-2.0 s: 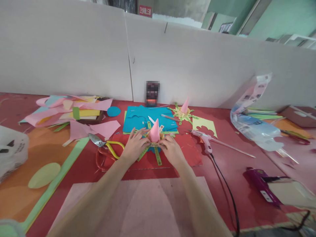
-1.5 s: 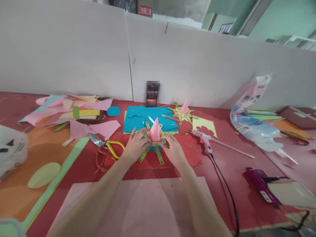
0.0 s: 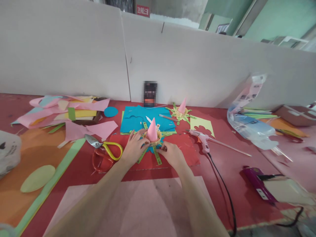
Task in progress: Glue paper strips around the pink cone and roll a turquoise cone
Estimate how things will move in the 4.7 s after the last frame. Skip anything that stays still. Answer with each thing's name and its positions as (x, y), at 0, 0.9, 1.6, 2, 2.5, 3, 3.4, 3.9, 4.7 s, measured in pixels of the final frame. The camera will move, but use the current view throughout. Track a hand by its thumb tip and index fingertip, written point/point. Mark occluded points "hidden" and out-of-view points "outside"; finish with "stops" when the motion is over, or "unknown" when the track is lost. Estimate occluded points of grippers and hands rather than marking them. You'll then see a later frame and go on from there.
left hand: (149, 144)/(148, 145) (148, 141)/(149, 143) (148, 142)/(147, 141) (146, 140)/(149, 138) (143, 146)/(150, 132) (139, 139)/(142, 126) (142, 136)/(134, 123) (143, 134)/(143, 128) (148, 139)/(146, 132)
right hand: (158, 151)/(163, 152) (168, 139)/(166, 138) (163, 144)/(163, 143) (159, 145)/(161, 145) (166, 138)/(167, 138) (164, 140)/(166, 139) (157, 144)/(159, 142) (155, 146)/(158, 145) (159, 141)/(158, 144)

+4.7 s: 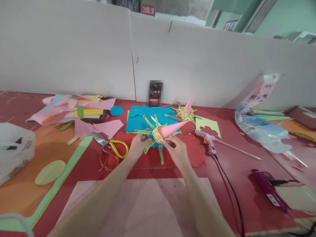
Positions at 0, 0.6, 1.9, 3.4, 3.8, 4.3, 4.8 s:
left hand: (153, 138)/(151, 131) (154, 139)/(150, 129) (151, 136)/(149, 131) (152, 137)/(153, 137) stops

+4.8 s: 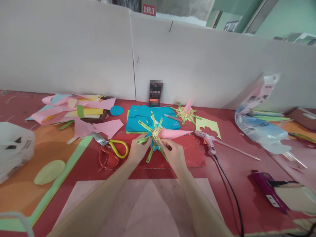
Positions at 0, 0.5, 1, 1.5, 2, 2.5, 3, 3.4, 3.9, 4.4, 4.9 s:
left hand: (151, 138)/(152, 139) (152, 139)/(152, 137) (151, 139)/(152, 139) (151, 138)/(153, 136) (150, 138)/(152, 139) (149, 136)/(150, 138) (149, 135)/(150, 132) (150, 135)/(152, 132) (154, 139)/(155, 135) (141, 131)/(140, 125) (149, 136)/(152, 134)
right hand: (162, 142)/(160, 142) (162, 142)/(160, 142) (161, 143)/(159, 143) (161, 143)/(160, 142) (160, 143)/(159, 143) (160, 143)/(158, 144) (167, 140)/(164, 143) (173, 135)/(178, 129) (170, 137)/(173, 132) (168, 138)/(171, 132) (202, 134)/(201, 133)

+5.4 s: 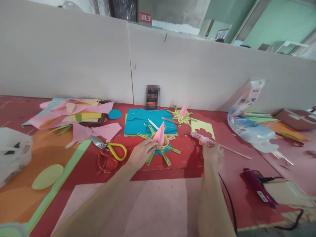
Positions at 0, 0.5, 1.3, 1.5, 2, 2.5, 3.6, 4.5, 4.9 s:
pink paper cone with green strips and turquoise base: (159, 140) (160, 140) (156, 138) stops
pink hot glue gun: (203, 140) (203, 140) (190, 146) (186, 147) (178, 148) (177, 148) (175, 147) (177, 147) (178, 148)
left hand: (155, 148)/(159, 146) (157, 146)/(159, 150) (155, 144)/(155, 147) stops
right hand: (205, 141)/(208, 143) (204, 143)/(207, 144) (191, 153)/(193, 152) (183, 154)/(190, 152) (175, 159)/(182, 153) (176, 159)/(181, 154) (175, 158)/(179, 153) (176, 158)/(180, 154) (177, 159)/(183, 154)

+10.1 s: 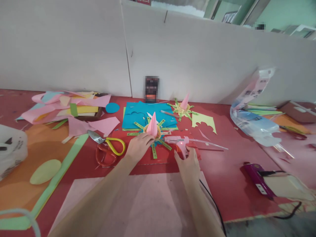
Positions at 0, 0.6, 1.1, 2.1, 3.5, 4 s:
pink hot glue gun: (181, 143) (210, 137) (206, 138) (204, 138) stops
right hand: (177, 152)/(185, 148) (205, 144)/(215, 140) (205, 144)/(211, 141) (201, 144)/(207, 141) (158, 139)/(156, 137) (158, 139)/(156, 139)

